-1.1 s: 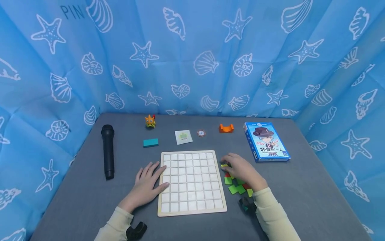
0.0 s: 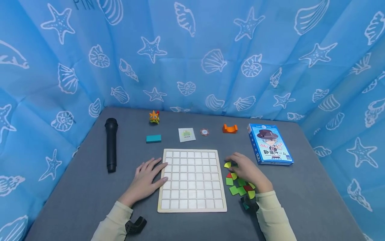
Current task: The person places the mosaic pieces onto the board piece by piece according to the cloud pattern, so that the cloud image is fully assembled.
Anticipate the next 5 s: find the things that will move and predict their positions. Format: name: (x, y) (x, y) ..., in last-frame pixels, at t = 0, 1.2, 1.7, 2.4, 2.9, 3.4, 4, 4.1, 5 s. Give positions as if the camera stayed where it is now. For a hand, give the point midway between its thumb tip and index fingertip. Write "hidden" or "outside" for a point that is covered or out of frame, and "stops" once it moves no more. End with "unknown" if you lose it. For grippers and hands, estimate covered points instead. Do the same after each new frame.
yellow quarter-circle tile: (227, 165) (189, 160) (184, 161) stops
right hand: (231, 166) (194, 162) (188, 162) (188, 164) (191, 162) (232, 165) (246, 177) (246, 177) (242, 172)

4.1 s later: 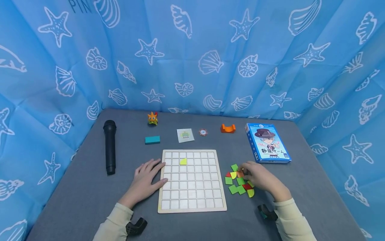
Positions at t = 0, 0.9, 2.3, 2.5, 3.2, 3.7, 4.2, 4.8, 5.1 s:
orange square tile: (240, 174) (238, 170) (208, 164) (200, 164) (190, 162) stops
right hand: (244, 176) (241, 171) (213, 166) (204, 166) (194, 163) (193, 164) (193, 163) (238, 156) (247, 163)

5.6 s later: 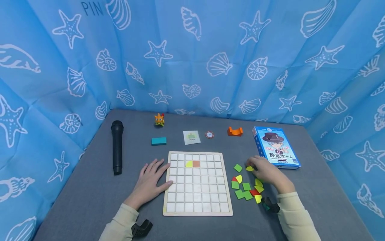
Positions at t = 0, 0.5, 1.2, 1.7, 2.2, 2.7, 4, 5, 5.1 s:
yellow quarter-circle tile: (250, 169) (249, 169) (247, 168) (245, 166) (222, 164) (207, 165) (203, 164) stops
right hand: (252, 169) (251, 171) (249, 169) (247, 167) (225, 165) (211, 167) (206, 166) (244, 179) (242, 179)

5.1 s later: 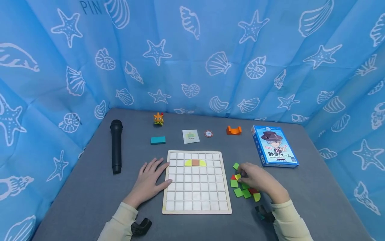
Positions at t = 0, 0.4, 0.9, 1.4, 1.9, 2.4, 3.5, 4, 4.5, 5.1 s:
yellow quarter-circle tile: (238, 177) (238, 176) (237, 174) (233, 172) (216, 172) (211, 170) stops
right hand: (241, 178) (241, 177) (239, 176) (235, 173) (219, 173) (213, 172) (212, 171) (211, 171) (232, 167) (256, 182)

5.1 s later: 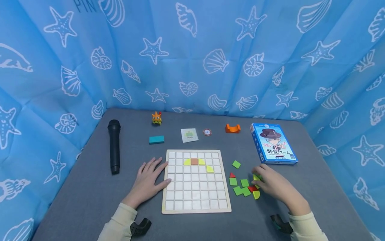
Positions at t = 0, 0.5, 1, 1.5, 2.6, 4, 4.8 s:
yellow quarter-circle tile: (256, 178) (256, 179) (256, 178) (256, 178) (248, 174) (215, 178) (210, 176)
right hand: (255, 180) (259, 181) (256, 180) (260, 178) (251, 175) (221, 179) (216, 178)

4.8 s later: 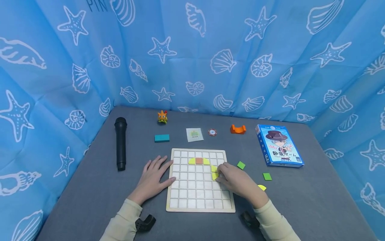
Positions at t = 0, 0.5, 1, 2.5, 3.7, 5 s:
yellow quarter-circle tile: (261, 197) (261, 197) (261, 197) (253, 180) (194, 164) (184, 167)
right hand: (220, 178) (220, 178) (250, 182) (254, 177) (196, 167) (188, 169)

